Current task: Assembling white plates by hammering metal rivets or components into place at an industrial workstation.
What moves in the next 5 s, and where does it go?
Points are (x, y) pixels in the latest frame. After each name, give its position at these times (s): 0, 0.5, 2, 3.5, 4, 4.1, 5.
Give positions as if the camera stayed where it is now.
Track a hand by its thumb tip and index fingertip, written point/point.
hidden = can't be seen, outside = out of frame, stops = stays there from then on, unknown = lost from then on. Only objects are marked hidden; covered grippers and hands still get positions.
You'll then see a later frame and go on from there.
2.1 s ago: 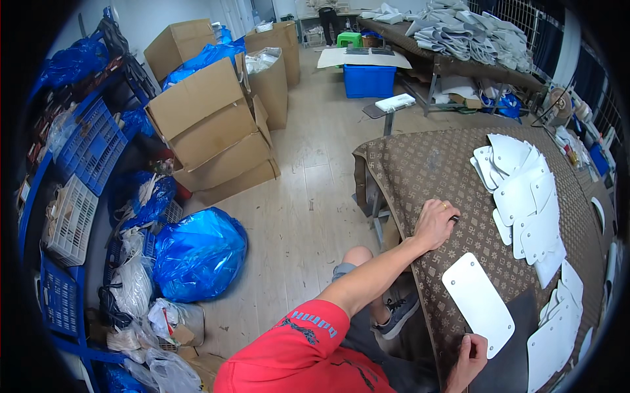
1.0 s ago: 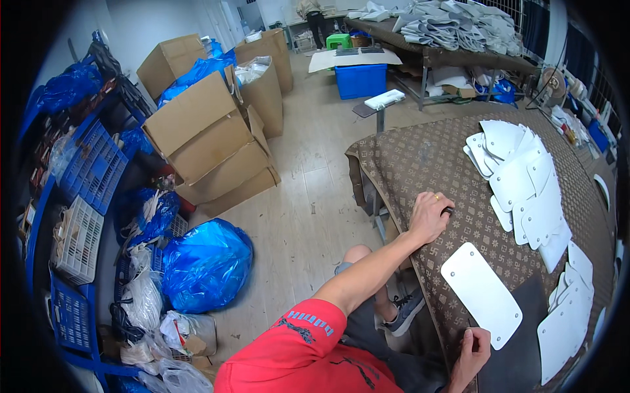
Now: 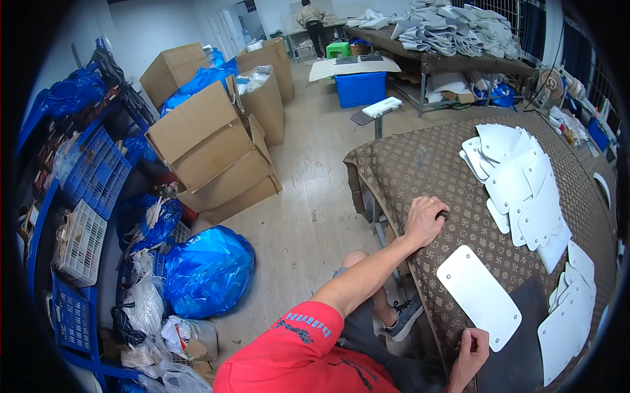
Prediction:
right hand: (468, 332)/(467, 335) (468, 333)/(466, 335) (451, 334)/(454, 330) (390, 358)/(390, 358) (390, 342)/(390, 341) stops

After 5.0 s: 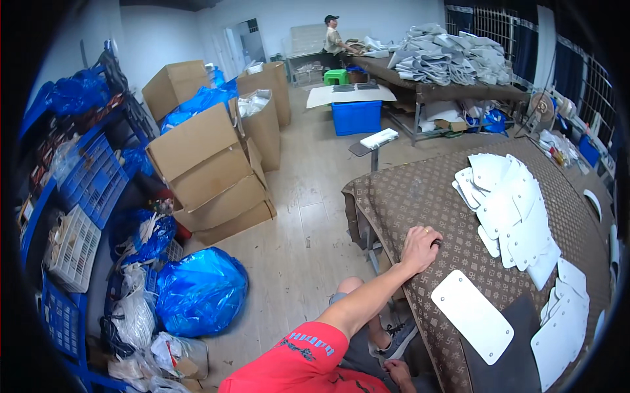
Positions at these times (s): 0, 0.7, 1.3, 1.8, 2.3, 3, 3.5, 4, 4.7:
small metal rivet punch: (436, 243) (437, 244) (421, 231) hidden hidden hidden hidden (508, 219) (499, 307)
white riveted plate: (472, 316) (472, 316) (472, 316) (470, 300) (469, 287) (423, 227) stops
white riveted plate: (529, 228) (529, 228) (529, 228) (529, 228) (529, 228) (529, 228) (529, 228) (527, 231) (485, 370)
left hand: (435, 244)/(439, 238) (436, 247)/(439, 242) (422, 235)/(426, 229) (440, 254)/(456, 243) (436, 241)/(449, 238) (411, 190)/(412, 180) (507, 250)/(504, 228) (513, 231)/(509, 219) (502, 321)/(502, 314)
right hand: (386, 362)/(384, 364) (381, 363)/(379, 365) (387, 351)/(386, 350) (404, 361)/(404, 360) (409, 378)/(409, 377) (397, 385)/(397, 384) outside unknown

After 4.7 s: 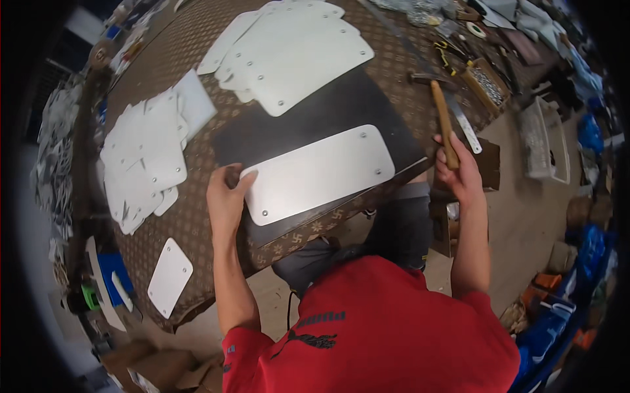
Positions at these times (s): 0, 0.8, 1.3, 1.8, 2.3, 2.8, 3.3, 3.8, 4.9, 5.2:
wooden-handled hammer: (441, 110) (316, 142) (290, 139) (510, 87) (407, 124) (478, 137) (440, 128) (553, 140) (454, 107) (444, 87)
small metal rivet punch: (232, 178) (247, 161) (255, 161) (263, 196) (277, 166) (363, 115) (370, 119) (385, 153) (250, 167) (230, 113)
white riveted plate: (318, 174) (313, 176) (313, 176) (313, 176) (313, 176) (313, 176) (313, 176) (313, 176) (318, 169) (308, 106)
left hand: (250, 170)/(245, 167) (256, 168)/(252, 159) (260, 170)/(255, 161) (270, 207)/(268, 197) (292, 177)/(289, 164) (370, 126)/(371, 117) (374, 130)/(371, 122) (387, 166)/(389, 155) (263, 184)/(249, 162) (250, 122)/(238, 111)
right hand: (452, 134)/(439, 139) (357, 185)/(356, 175) (341, 191)/(352, 189) (436, 188)/(437, 191) (412, 188)/(416, 194) (465, 190)/(465, 197) (444, 173)/(449, 177) (521, 194)/(517, 199) (441, 137)/(445, 145) (428, 119)/(430, 126)

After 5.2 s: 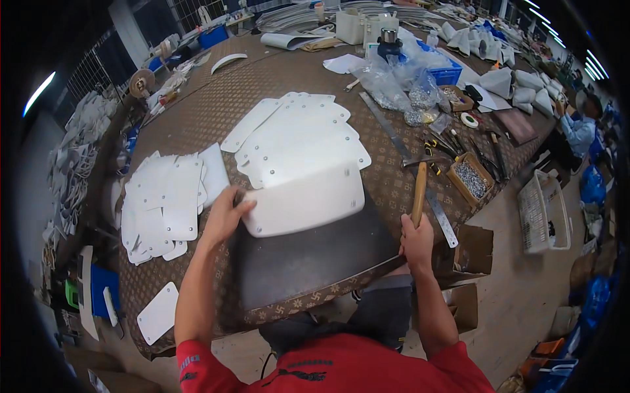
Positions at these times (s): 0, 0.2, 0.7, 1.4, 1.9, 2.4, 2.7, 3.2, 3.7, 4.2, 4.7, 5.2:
wooden-handled hammer: (419, 187) (418, 188) (425, 191) (427, 186) (416, 187) (417, 189) (419, 192) (359, 222) (387, 194) (399, 190) stops
small metal rivet punch: (239, 196) (253, 171) hidden hidden (162, 230) (243, 247) (223, 242) (215, 242) stops
white riveted plate: (303, 200) (305, 163) (296, 147) (299, 152) stops
white riveted plate: (182, 199) (182, 199) (182, 199) (182, 199) (175, 200) (300, 243) (305, 240) stops
left hand: (254, 207)/(246, 194) (264, 174)/(249, 157) (302, 175)/(305, 157) (187, 225)/(165, 207) (171, 235)/(160, 223) (255, 262)/(252, 244) (235, 240)/(234, 237) (224, 239)/(226, 236) (211, 235)/(220, 238) (219, 236)/(223, 245) (223, 236)/(223, 248) (224, 235)/(225, 245)
right hand: (405, 216)/(407, 222) (403, 217)/(405, 223) (408, 220)/(409, 226) (409, 220)/(411, 225) (400, 218)/(403, 224) (402, 217)/(405, 223) (409, 221)/(413, 232) (353, 253)/(360, 260) (377, 223)/(381, 230) (385, 219)/(386, 229) stops

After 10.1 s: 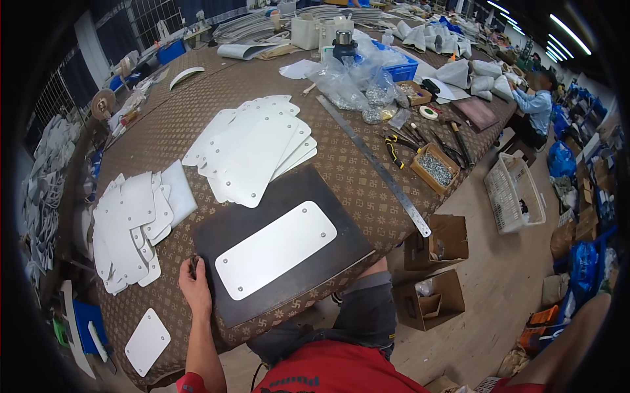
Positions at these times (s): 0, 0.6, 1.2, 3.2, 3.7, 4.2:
wooden-handled hammer: hidden (415, 188) (373, 182) (375, 189) stops

